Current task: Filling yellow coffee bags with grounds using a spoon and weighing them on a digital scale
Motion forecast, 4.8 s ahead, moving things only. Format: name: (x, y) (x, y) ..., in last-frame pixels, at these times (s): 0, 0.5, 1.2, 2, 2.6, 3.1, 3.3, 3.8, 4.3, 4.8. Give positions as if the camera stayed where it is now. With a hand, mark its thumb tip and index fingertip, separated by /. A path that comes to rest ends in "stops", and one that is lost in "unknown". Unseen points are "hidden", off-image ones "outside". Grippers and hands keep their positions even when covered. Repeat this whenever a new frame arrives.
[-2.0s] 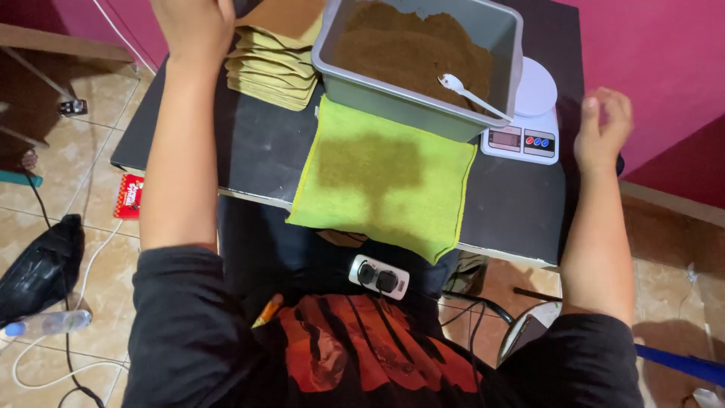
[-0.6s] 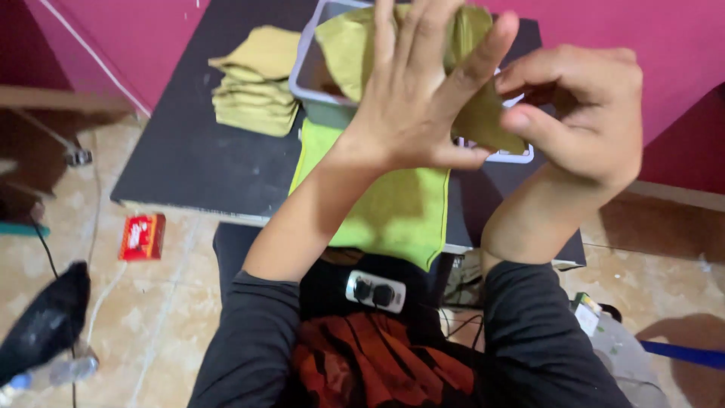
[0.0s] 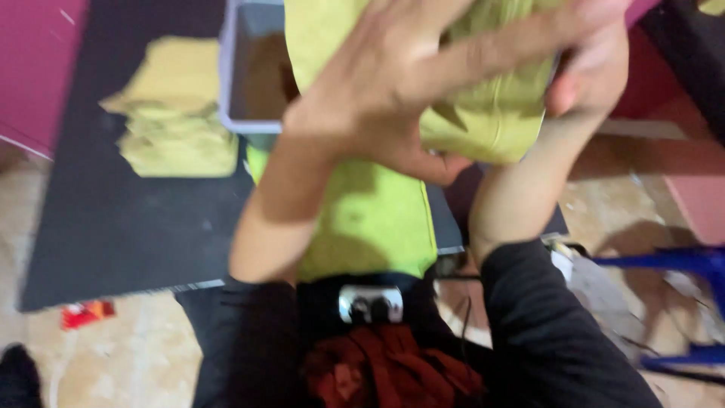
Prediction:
yellow coffee bag: (436, 68) outside (288, 4) outside outside outside outside outside outside outside
left hand: (474, 135)/(558, 29) (507, 52)/outside outside outside outside outside outside outside (455, 21)/outside (390, 82)/(387, 8)
right hand: (563, 103)/(502, 46) outside outside outside (365, 24)/(372, 7) (454, 6)/outside outside outside outside outside

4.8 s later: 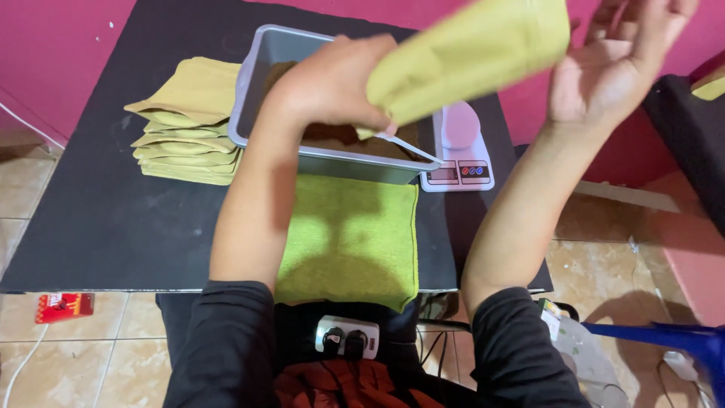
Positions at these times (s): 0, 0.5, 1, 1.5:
yellow coffee bag: (470, 57) (470, 34) (488, 49) (437, 27)
left hand: (392, 127)/(396, 65) (442, 111)/(433, 8) (447, 97)/(448, 39) (428, 49)/(428, 14)
right hand: (641, 1)/outside (451, 41)/outside (500, 9)/outside (422, 36)/outside

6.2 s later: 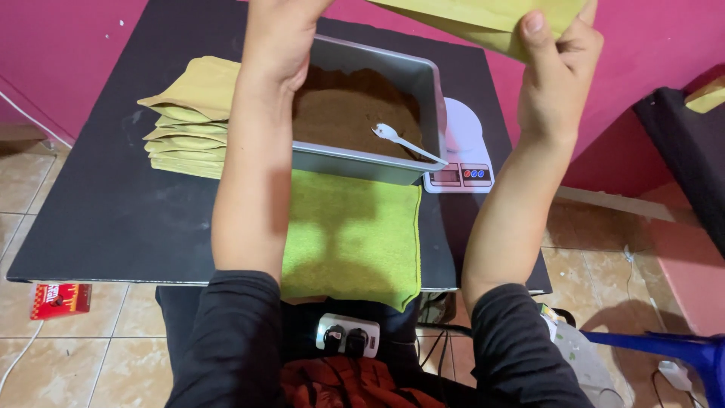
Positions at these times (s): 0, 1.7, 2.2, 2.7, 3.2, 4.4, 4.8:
yellow coffee bag: (464, 16) (476, 58) (443, 65) (480, 99) (490, 65) stops
left hand: (356, 10)/outside (435, 91)/(458, 15) (462, 88)/(427, 31) (383, 191)/(363, 79) (159, 232)/(106, 190) (184, 230)/(146, 196) (188, 230)/(154, 197)
right hand: (533, 17)/(534, 61) (549, 52)/(569, 36) (466, 64)/(480, 52) (532, 95)/(547, 77) (525, 98)/(527, 85) (497, 174)/(508, 157) (501, 182)/(508, 177)

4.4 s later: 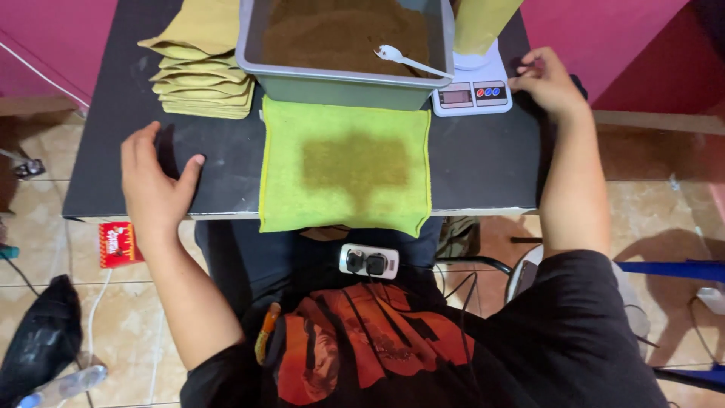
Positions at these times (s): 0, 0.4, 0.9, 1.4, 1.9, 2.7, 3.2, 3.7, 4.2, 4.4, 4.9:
white plastic spoon: (408, 61) (408, 61) (408, 61) (408, 61) (417, 5) (338, 10) (414, 36) (382, 46) (340, 8) (335, 42) (356, 43)
left hand: (196, 157)/(157, 125) (201, 157)/(164, 126) (201, 162)/(165, 132) (242, 131)/(238, 134) (239, 103)/(251, 94) (249, 99)/(271, 82) (239, 92)/(264, 75) (234, 94)/(261, 75) (253, 98)/(275, 84) (258, 105)/(278, 90) (264, 101)/(277, 81)
right hand: (511, 85)/(524, 64) (518, 95)/(525, 87) (550, 79)/(559, 81) (472, 44)/(484, 31) outside/(437, 9) (339, 7)/(335, 13) (413, 24)/(416, 37) (377, 43)/(379, 25) outside (344, 22)/(352, 27) (369, 27)/(390, 29)

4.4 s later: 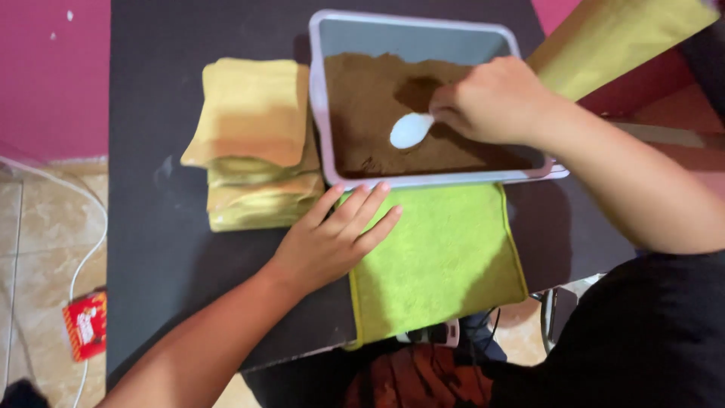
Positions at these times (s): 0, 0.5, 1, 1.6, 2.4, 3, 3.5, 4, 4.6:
white plastic spoon: (419, 126) (437, 123) (402, 135) (420, 114) (387, 57) (462, 76) (477, 109) (500, 109) (416, 60)
left hand: (374, 231)/(395, 210) (374, 221)/(390, 199) (369, 226)/(394, 201) (370, 230)/(375, 213) (368, 233)/(377, 214) (367, 227)/(378, 214) (369, 233)/(382, 212) (365, 233)/(376, 214) (369, 228)/(374, 212)
right hand: (440, 110)/(442, 112) (458, 109)/(483, 112) (419, 124)/(411, 124) (422, 96)/(424, 105) (397, 38)/(408, 45) (480, 80)/(479, 74) (498, 100)/(503, 107) (526, 104)/(508, 98) (437, 43)/(433, 45)

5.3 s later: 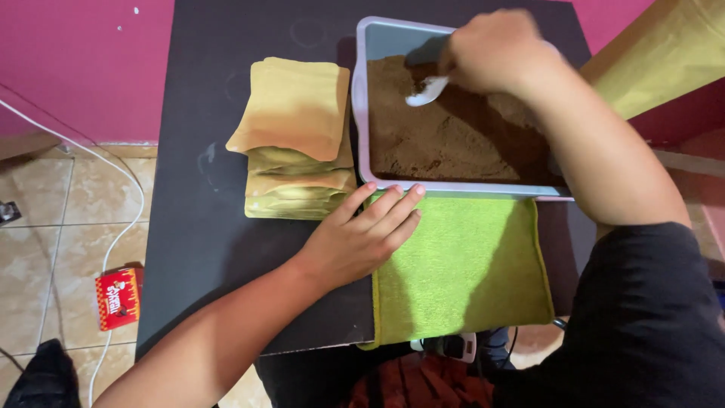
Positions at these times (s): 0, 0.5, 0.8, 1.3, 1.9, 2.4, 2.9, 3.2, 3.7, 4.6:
white plastic spoon: (432, 90) (393, 122) (395, 159) (401, 77) (395, 66) (454, 76) (411, 83) (394, 85) (513, 75) (514, 73)
left hand: (398, 227)/(411, 212) (401, 228)/(422, 207) (401, 227)/(423, 206) (400, 232)/(426, 209) (412, 237)/(428, 208) (411, 232)/(431, 207) (403, 225)/(428, 207) (398, 224)/(424, 207) (396, 225)/(416, 210) (396, 227)/(415, 211)
right hand: (452, 74)/(444, 75) (420, 111)/(408, 124) (414, 146)/(406, 149) (424, 59)/(431, 68) (417, 62)/(418, 65) (481, 58)/(479, 60) (423, 80)/(418, 80) (411, 85)/(402, 86) (547, 57)/(551, 61) (546, 53)/(549, 69)

